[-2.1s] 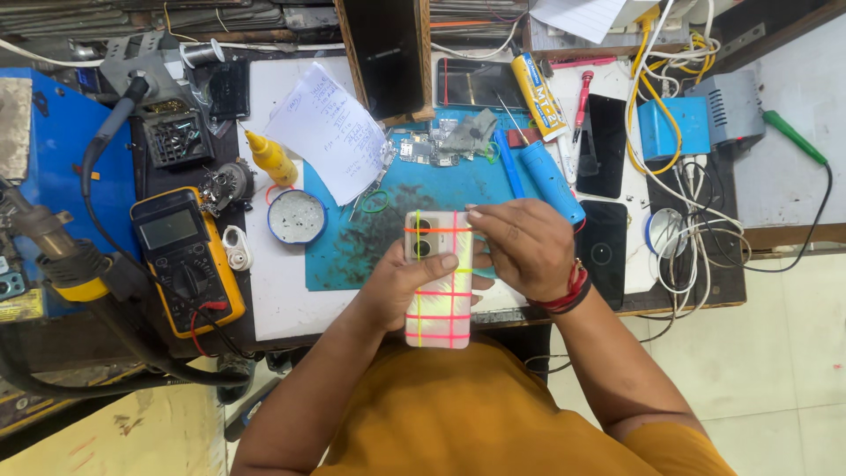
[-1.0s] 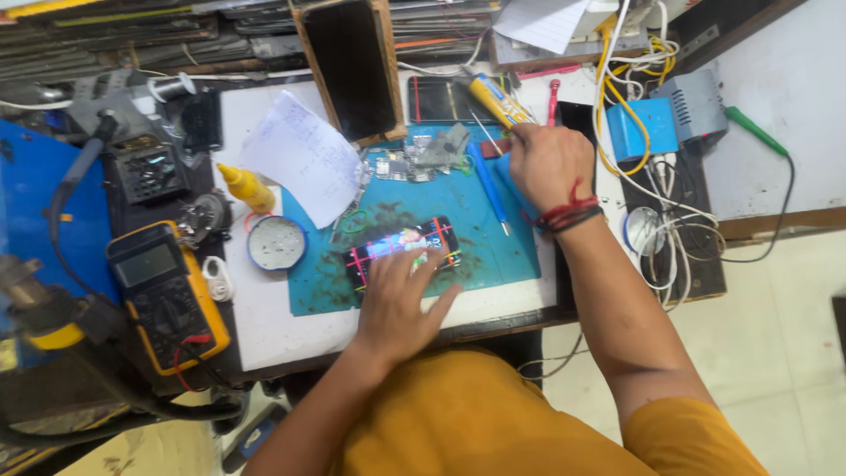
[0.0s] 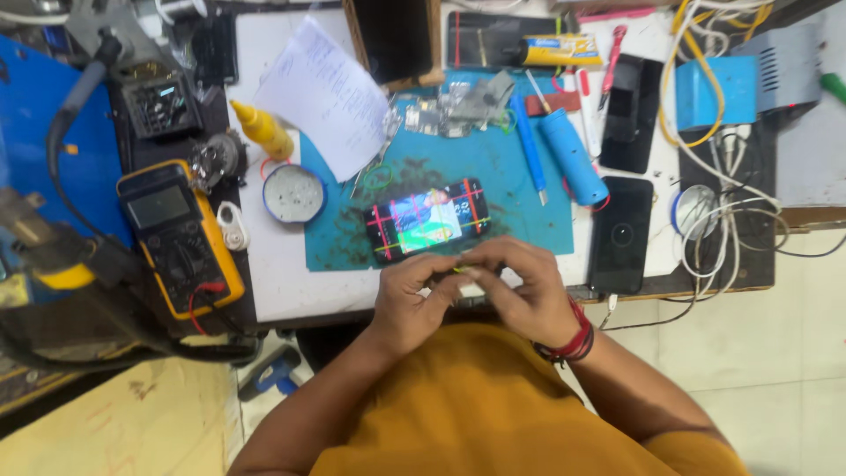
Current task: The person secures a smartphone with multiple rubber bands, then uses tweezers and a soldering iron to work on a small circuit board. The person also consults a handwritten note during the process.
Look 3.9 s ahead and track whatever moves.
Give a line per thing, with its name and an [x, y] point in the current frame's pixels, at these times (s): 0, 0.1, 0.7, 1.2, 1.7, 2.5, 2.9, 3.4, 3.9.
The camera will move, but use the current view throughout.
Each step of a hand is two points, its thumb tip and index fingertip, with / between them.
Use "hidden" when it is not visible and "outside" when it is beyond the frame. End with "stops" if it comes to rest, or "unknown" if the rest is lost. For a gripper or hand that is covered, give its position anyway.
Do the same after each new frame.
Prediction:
smartphone wrapped in rubber bands: [427, 221] [427, 221] [427, 221] [430, 220] [472, 215] [430, 244] [428, 242] [429, 240] [423, 244]
yellow-green rubber band: [460, 270] [467, 274] [454, 277] [533, 182] [638, 56] stops
left hand: [461, 277]/[460, 260] [457, 281]/[457, 274] [457, 288]/[450, 283] [432, 262]/[414, 203] [472, 260]/[421, 202] [376, 195]/[460, 189] [378, 190]/[465, 208] [373, 188]/[457, 198] [372, 192]/[460, 227]
right hand: [477, 271]/[469, 256] [494, 275]/[476, 261] [522, 292]/[512, 264] [609, 208]/[631, 184] [481, 255]/[462, 235] [469, 274]/[446, 258] [481, 266]/[486, 240] [473, 312]/[480, 273] [447, 311]/[484, 267]

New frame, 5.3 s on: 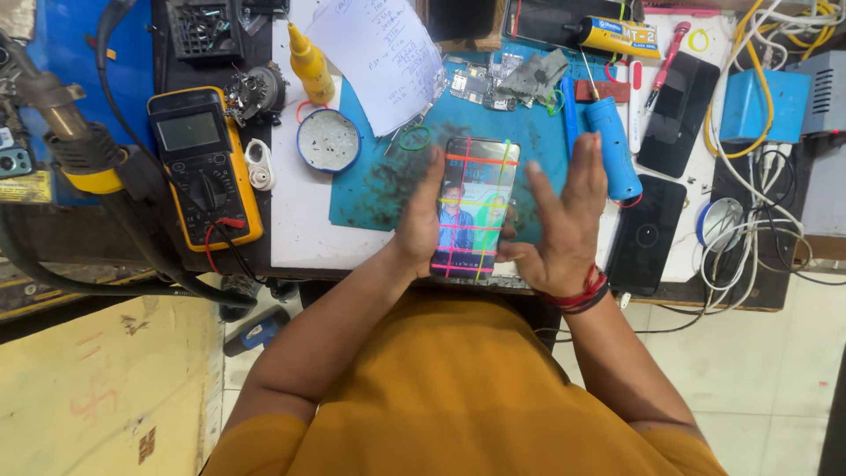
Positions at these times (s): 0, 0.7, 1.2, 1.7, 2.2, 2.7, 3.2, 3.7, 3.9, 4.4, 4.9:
smartphone wrapped in rubber bands: [475, 209] [476, 214] [484, 216] [499, 226] [601, 24] [585, 19] [585, 19] [585, 19] [585, 19] [585, 19] hidden
handwritten paper note: [374, 57] [374, 57] [374, 57] [374, 57] [374, 57] [397, 51] [478, 179] [471, 179] stops
metal tweezers: hidden hidden hidden hidden hidden hidden [423, 112] [423, 112] [429, 104] [426, 89] [560, 234]
left hand: [427, 150]/[509, 174] [430, 151]/[514, 193] [431, 151]/[518, 167] [443, 165]/[517, 189] [472, 217]/[507, 219] [481, 224]/[503, 221] [470, 237]/[466, 229] [436, 179]/[432, 163] [408, 151]/[398, 130] [399, 127]/[389, 125] [482, 233]/[476, 199]
right hand: [510, 249]/[526, 171] [509, 266]/[525, 207] [512, 263]/[536, 209] [514, 239]/[502, 242] [606, 30]/[595, 35] [439, 89]/[455, 93] [522, 203]/[509, 197] [546, 194]/[561, 177] [558, 196]/[570, 181] [558, 210]/[563, 199] [532, 231]/[538, 218]

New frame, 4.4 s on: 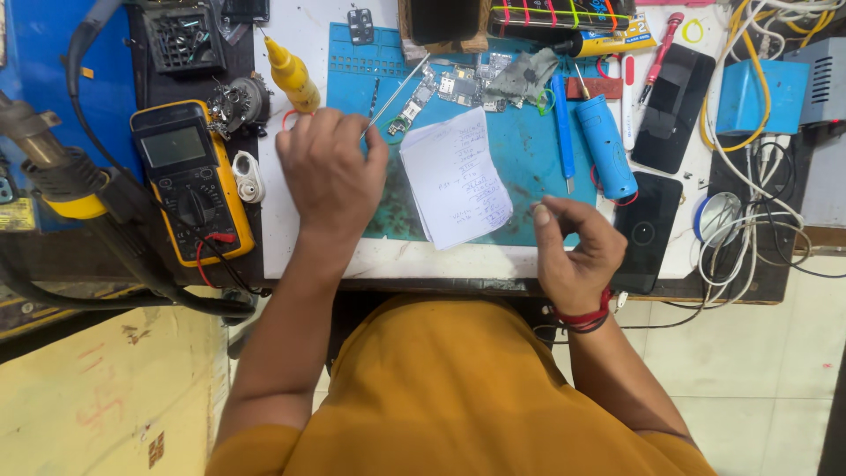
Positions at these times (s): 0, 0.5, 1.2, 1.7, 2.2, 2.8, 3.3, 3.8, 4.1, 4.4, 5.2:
metal tweezers: [395, 93] [542, 235] [531, 244] [536, 248] [536, 249] [540, 246] [546, 250] [547, 249] [547, 251] [548, 251] [552, 259]
left hand: [373, 130]/[363, 129] [466, 235]/[457, 201] [467, 235]/[457, 182] [468, 237]/[457, 182] stops
right hand: [542, 209]/[546, 197] [517, 229]/[523, 216] [516, 232]/[527, 224] [520, 235]/[529, 229] [521, 235]/[531, 229] [529, 236]/[540, 233] [533, 238]/[542, 234] [533, 238]/[543, 233] [535, 240]/[543, 235] [536, 242]/[543, 237] [535, 247]/[545, 244]

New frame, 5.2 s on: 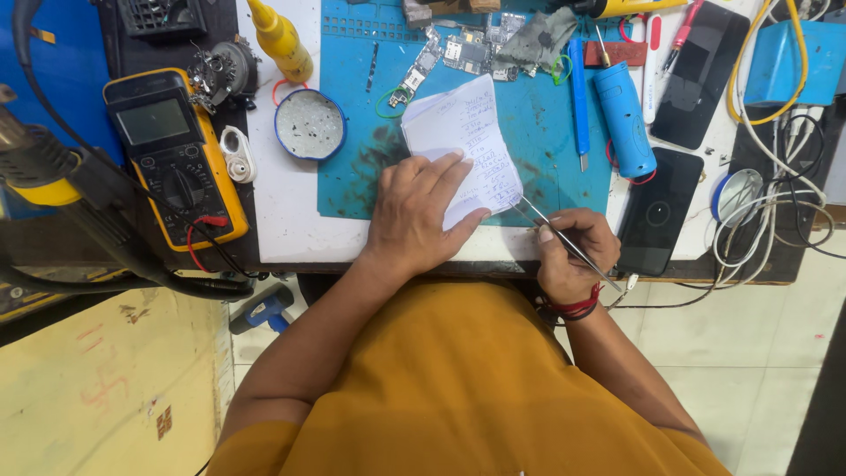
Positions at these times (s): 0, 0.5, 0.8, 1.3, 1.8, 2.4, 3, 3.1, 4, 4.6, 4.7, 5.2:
handwritten paper note: [461, 149] [461, 149] [461, 149] [461, 149] [456, 153] [462, 149] [476, 152] [466, 121] stops
metal tweezers: [567, 243] [557, 250] [550, 244] [546, 244] [539, 236] [575, 215] [549, 177] [564, 194] [539, 206] stops
left hand: [479, 215]/[467, 163] [479, 210]/[466, 169] [475, 204]/[467, 171] [481, 221]/[475, 200] [406, 162]/[398, 170] [454, 171]/[419, 133] [442, 122]/[428, 108] [421, 94]/[408, 73] [420, 73]/[412, 26] [417, 69]/[411, 18] [413, 66]/[405, 10] [421, 73]/[455, 67]
right hand: [546, 227]/[557, 225] [536, 234]/[544, 232] [531, 228]/[541, 227] [521, 221]/[532, 215] [520, 219]/[528, 216] [558, 209]/[563, 186] [513, 191]/[544, 144] [522, 188]/[535, 150] [501, 204]/[510, 168] stops

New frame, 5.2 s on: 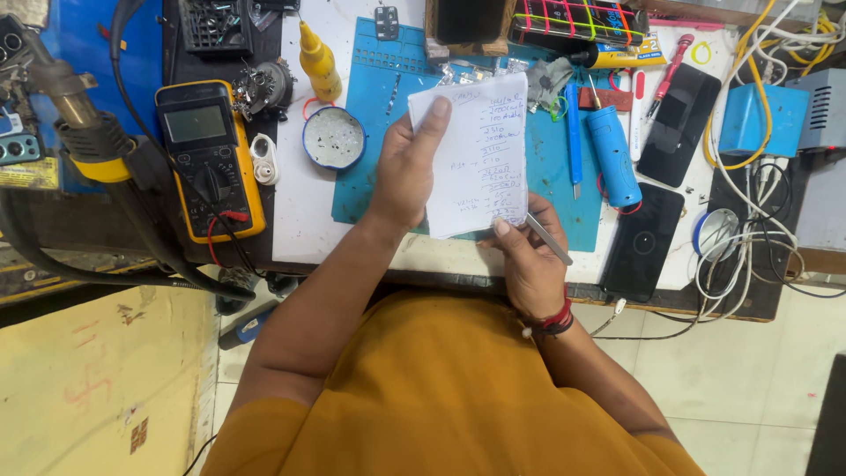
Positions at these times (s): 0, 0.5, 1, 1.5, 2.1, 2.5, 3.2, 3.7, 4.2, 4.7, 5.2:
metal tweezers: [537, 227] [543, 211] [542, 204] [541, 209] stops
left hand: [439, 108]/[467, 106] [440, 114]/[471, 111] [428, 102]/[459, 102] [427, 101]/[457, 104] [423, 104]/[455, 108] [422, 104]/[453, 108] stops
right hand: [502, 225]/[512, 195] [512, 221]/[527, 177] [507, 205]/[524, 170] [508, 206]/[523, 181] [510, 214]/[520, 184] stops

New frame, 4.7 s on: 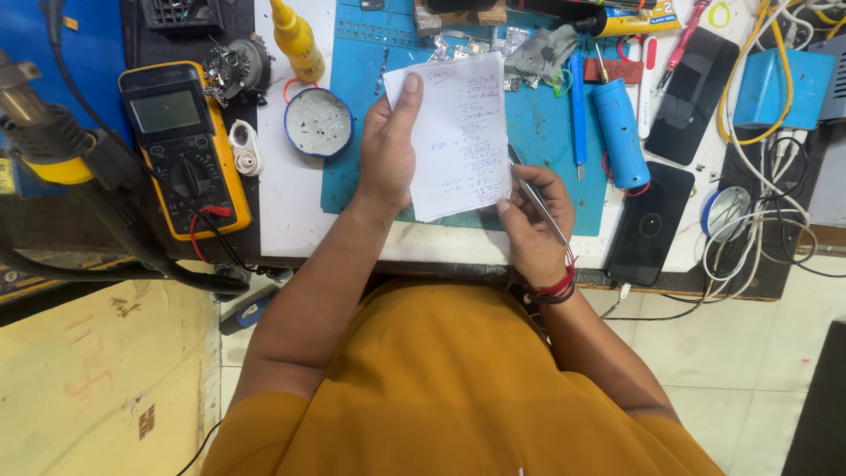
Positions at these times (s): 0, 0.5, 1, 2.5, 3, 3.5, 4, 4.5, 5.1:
handwritten paper note: [451, 136] [451, 136] [453, 137] [454, 138] [456, 138] [457, 139] [459, 139] [484, 132] [507, 113]
left hand: [410, 82]/[440, 82] [410, 86]/[440, 85] [413, 88]/[443, 86] [412, 88]/[444, 86] [416, 89]/[446, 85] [418, 90]/[449, 88] [419, 91]/[449, 87] [466, 141]/[470, 120] [484, 179]/[496, 166]
right hand: [506, 201]/[519, 169] [505, 203]/[517, 171] [502, 200]/[513, 168] [501, 203]/[515, 168] [498, 195]/[520, 162] [497, 194]/[518, 161] [497, 195]/[521, 163] [509, 192]/[537, 159] [506, 201]/[541, 166]

